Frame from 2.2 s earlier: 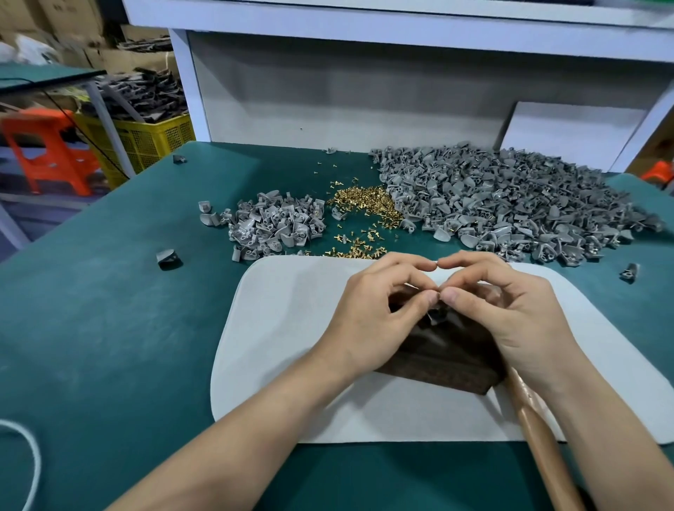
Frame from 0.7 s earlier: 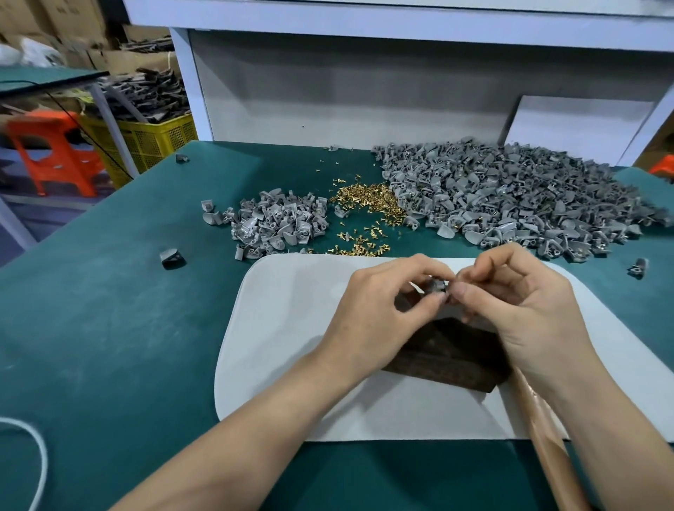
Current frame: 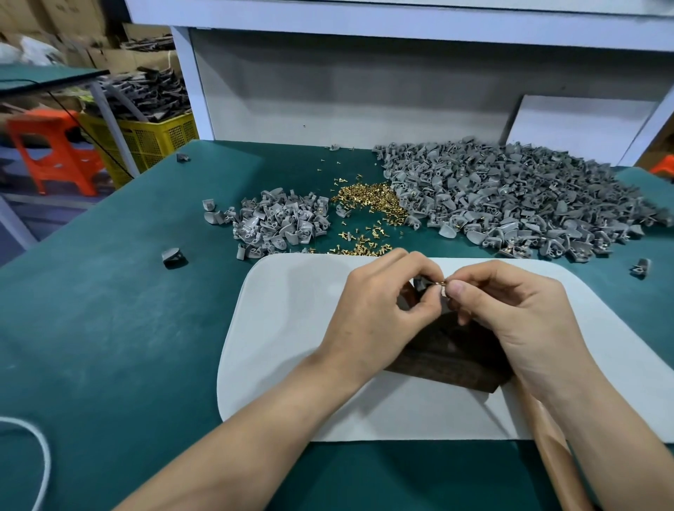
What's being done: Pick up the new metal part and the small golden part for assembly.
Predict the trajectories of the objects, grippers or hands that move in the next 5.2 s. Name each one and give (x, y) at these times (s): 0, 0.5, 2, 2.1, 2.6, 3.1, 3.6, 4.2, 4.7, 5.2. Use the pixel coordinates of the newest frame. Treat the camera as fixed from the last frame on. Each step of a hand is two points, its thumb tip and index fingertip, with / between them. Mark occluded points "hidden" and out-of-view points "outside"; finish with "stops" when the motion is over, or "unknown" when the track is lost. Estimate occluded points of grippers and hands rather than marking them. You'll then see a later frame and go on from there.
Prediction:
gray metal bracket: (436, 291) (446, 280) (449, 276) (449, 276) (451, 280) (451, 281) (450, 283) (448, 288) stops
small golden pin: (442, 283) hidden (456, 286) (456, 286) (459, 286) (458, 286) (456, 288) (454, 294) stops
left hand: (428, 282)/(432, 280) (433, 285)/(448, 258) (443, 286)/(455, 254) (444, 288)/(458, 257) (448, 290)/(462, 263) (448, 291)/(464, 261) (449, 296)/(460, 273) (447, 299)/(459, 273) stops
right hand: (446, 289)/(445, 287) (452, 282)/(459, 286) (453, 282)/(456, 286) (452, 282)/(459, 287) (455, 288)/(463, 293) (457, 290)/(462, 294) (448, 293)/(464, 297) (448, 294)/(455, 297) (447, 296)/(459, 304) (446, 300)/(455, 303)

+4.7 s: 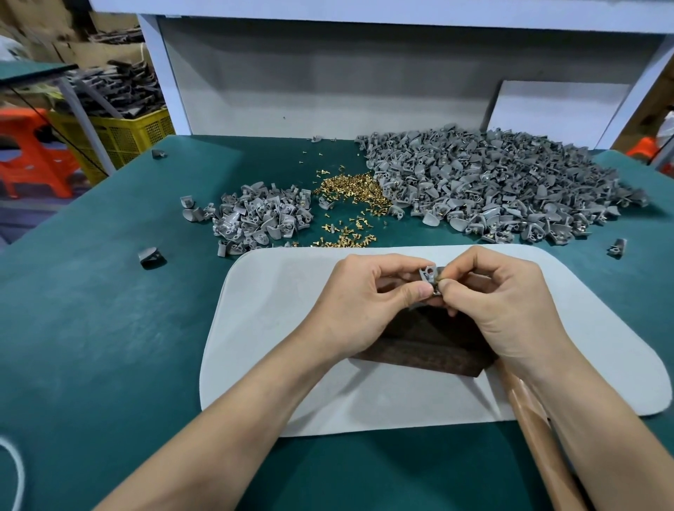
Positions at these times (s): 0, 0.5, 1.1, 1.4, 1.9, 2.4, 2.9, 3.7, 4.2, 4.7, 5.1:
gray metal bracket: (430, 277) (430, 278) (429, 278) (428, 266) (427, 264) (426, 264) (424, 276) (418, 288) stops
small golden pin: (437, 281) (436, 285) (438, 284) (441, 272) (437, 268) (432, 270) (427, 272) (421, 283) stops
left hand: (429, 290)/(440, 262) (429, 290)/(440, 265) (429, 291)/(441, 266) (428, 281)/(435, 259) (434, 284)/(426, 266) (433, 280)/(418, 268) (417, 297)/(421, 271) (413, 303)/(413, 287) (412, 301)/(410, 286) (411, 297)/(418, 280) (410, 302)/(416, 284)
right hand: (430, 284)/(441, 291) (429, 288)/(437, 291) (430, 283)/(440, 291) (450, 265)/(435, 270) (444, 277)/(447, 271) (425, 282)/(436, 269) (427, 287)/(434, 274) (425, 295)/(424, 287) (423, 295)/(423, 286) (421, 292)/(434, 275) (425, 295)/(426, 283)

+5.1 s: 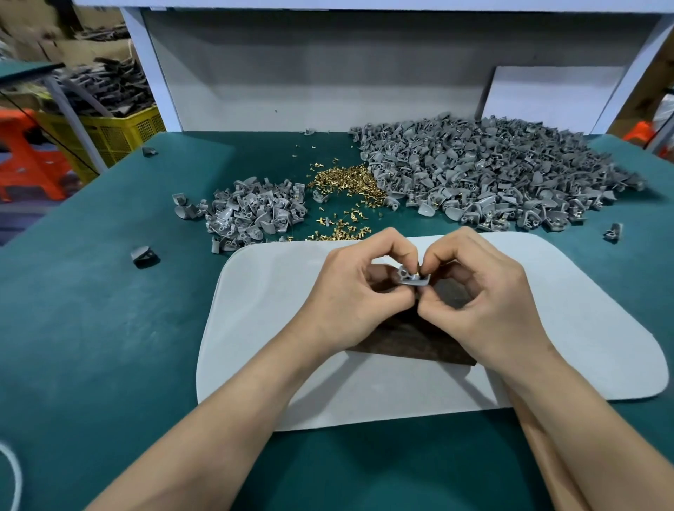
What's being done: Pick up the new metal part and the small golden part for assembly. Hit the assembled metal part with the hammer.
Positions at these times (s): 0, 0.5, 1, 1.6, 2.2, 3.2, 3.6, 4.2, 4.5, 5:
hammer with wooden handle: (518, 400) (518, 400) (518, 400) (518, 400) (516, 375) (603, 399) (578, 438) (581, 428) (594, 342) (567, 341)
gray metal bracket: (413, 277) (415, 271) (418, 268) (417, 259) (425, 279) (425, 297) (422, 296) (419, 298) (430, 299) (427, 299)
small golden pin: (418, 272) (421, 263) (422, 262) (425, 255) (425, 274) (423, 294) hidden hidden hidden hidden
left hand: (406, 293)/(411, 275) (415, 286)/(417, 267) (415, 278)/(418, 258) (410, 272)/(421, 247) (416, 286)/(419, 268) (410, 295)/(417, 292) (408, 291)/(415, 289) (404, 291)/(409, 292) (411, 294)/(417, 295) (412, 293)/(420, 299)
right hand: (420, 286)/(421, 273) (425, 278)/(431, 261) (425, 276)/(431, 260) (421, 270)/(432, 262) (474, 272)/(487, 282) (460, 249)/(477, 291) (436, 262)/(460, 297) (436, 252)/(461, 289) (497, 200)/(499, 239) (499, 232)/(499, 248)

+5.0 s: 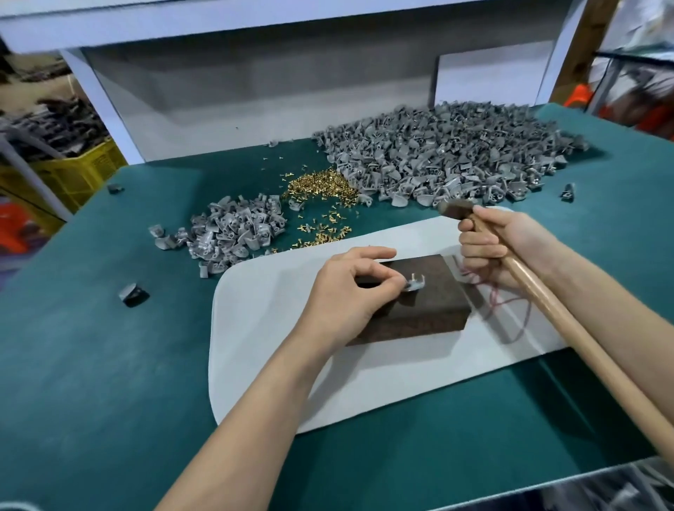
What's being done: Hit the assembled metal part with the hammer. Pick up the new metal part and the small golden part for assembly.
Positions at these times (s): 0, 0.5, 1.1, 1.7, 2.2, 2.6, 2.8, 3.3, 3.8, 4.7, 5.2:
hammer with wooden handle: (542, 297) (530, 288) (520, 287) (513, 290) (511, 303) (517, 281) stops
gray metal bracket: (414, 282) (452, 127) hidden hidden hidden hidden hidden hidden hidden hidden hidden
gray metal bracket: hidden hidden hidden hidden (285, 190) (374, 257) (384, 261) (395, 265) (396, 274) (394, 261) (391, 262)
left hand: (400, 280)/(408, 284) (436, 131)/(436, 145) (337, 217)/(344, 219) (275, 231)/(286, 231) (291, 192)/(298, 191) (372, 240)/(374, 231) (377, 248)/(383, 237) (383, 247)/(385, 230) (388, 247)/(377, 224) (395, 270)/(395, 254) (391, 275)/(391, 249)
right hand: (468, 210)/(470, 225) (470, 210)/(473, 224) (462, 211)/(463, 227) (455, 229)/(466, 234) (470, 226)/(483, 245) (376, 283)/(380, 247) (380, 277)/(387, 258) (385, 277)/(398, 263) (399, 249)/(401, 247) (399, 277)/(404, 276) (396, 274)/(399, 269)

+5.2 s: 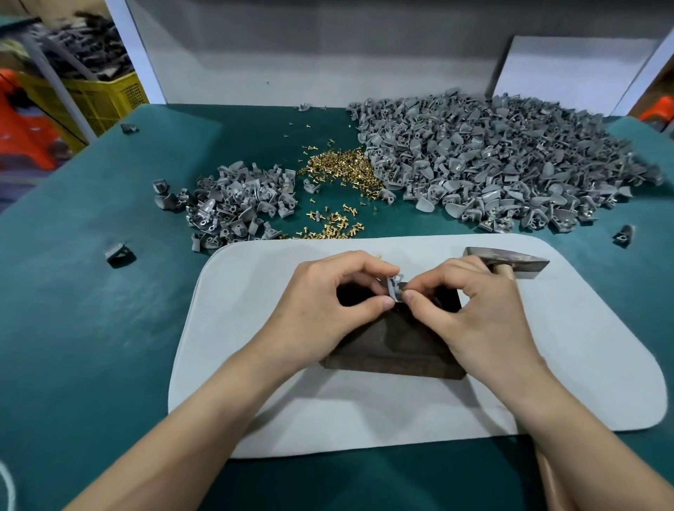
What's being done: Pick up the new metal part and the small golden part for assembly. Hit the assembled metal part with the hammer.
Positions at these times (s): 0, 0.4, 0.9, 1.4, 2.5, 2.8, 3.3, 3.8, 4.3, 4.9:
hammer with wooden handle: (538, 361) (538, 361) (538, 361) (538, 361) (538, 361) (538, 361) (538, 361) (538, 361) (530, 370) (625, 418)
left hand: (392, 302)/(399, 273) (394, 304)/(399, 276) (393, 306)/(399, 278) (391, 306)/(401, 279) (398, 302)/(403, 281) (396, 304)/(400, 279) (398, 306)/(398, 280) (396, 302)/(397, 282) (379, 286)/(383, 281) (383, 298)/(381, 293)
right hand: (399, 299)/(402, 298) (400, 298)/(404, 299) (400, 300)/(404, 303) (404, 300)/(408, 303) (401, 299)/(406, 302) (407, 295)/(405, 295) (396, 295)/(402, 298) (397, 294)/(405, 294) (499, 254)/(510, 279) (480, 268)/(491, 296)

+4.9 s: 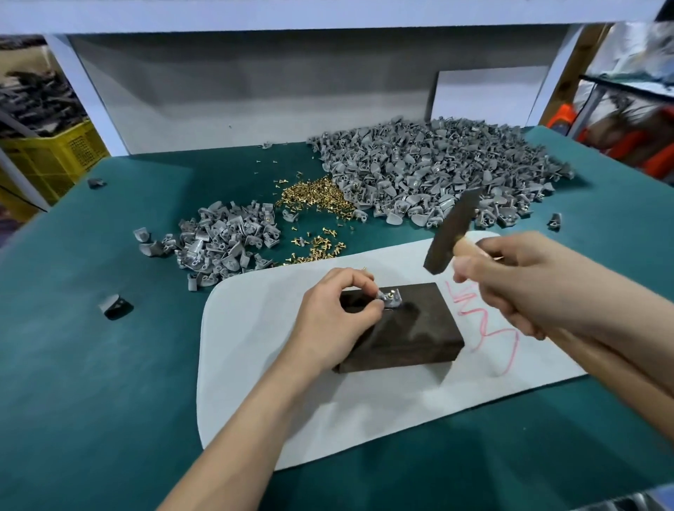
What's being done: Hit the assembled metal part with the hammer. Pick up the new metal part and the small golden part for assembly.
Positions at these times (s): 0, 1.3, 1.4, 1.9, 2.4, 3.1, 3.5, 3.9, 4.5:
hammer with wooden handle: (579, 353) (529, 390) (542, 362) (513, 324) (488, 344) (485, 334) (494, 334) stops
gray metal bracket: hidden hidden hidden hidden hidden hidden hidden (272, 210) (423, 266)
left hand: (379, 302)/(378, 297) (378, 303)/(380, 299) (379, 302)/(380, 301) (379, 300)/(382, 304) (422, 148)/(426, 156) (349, 230)/(346, 233) (433, 236)/(436, 245) (260, 238)/(265, 231) (413, 278)/(418, 275)
right hand: (454, 262)/(467, 283) (403, 273)/(431, 302) (415, 249)/(439, 282) (444, 241)/(447, 268) (433, 261)/(452, 267) (440, 247)/(451, 251) (432, 245)/(436, 241) (430, 252)/(433, 252) (422, 257)/(431, 258)

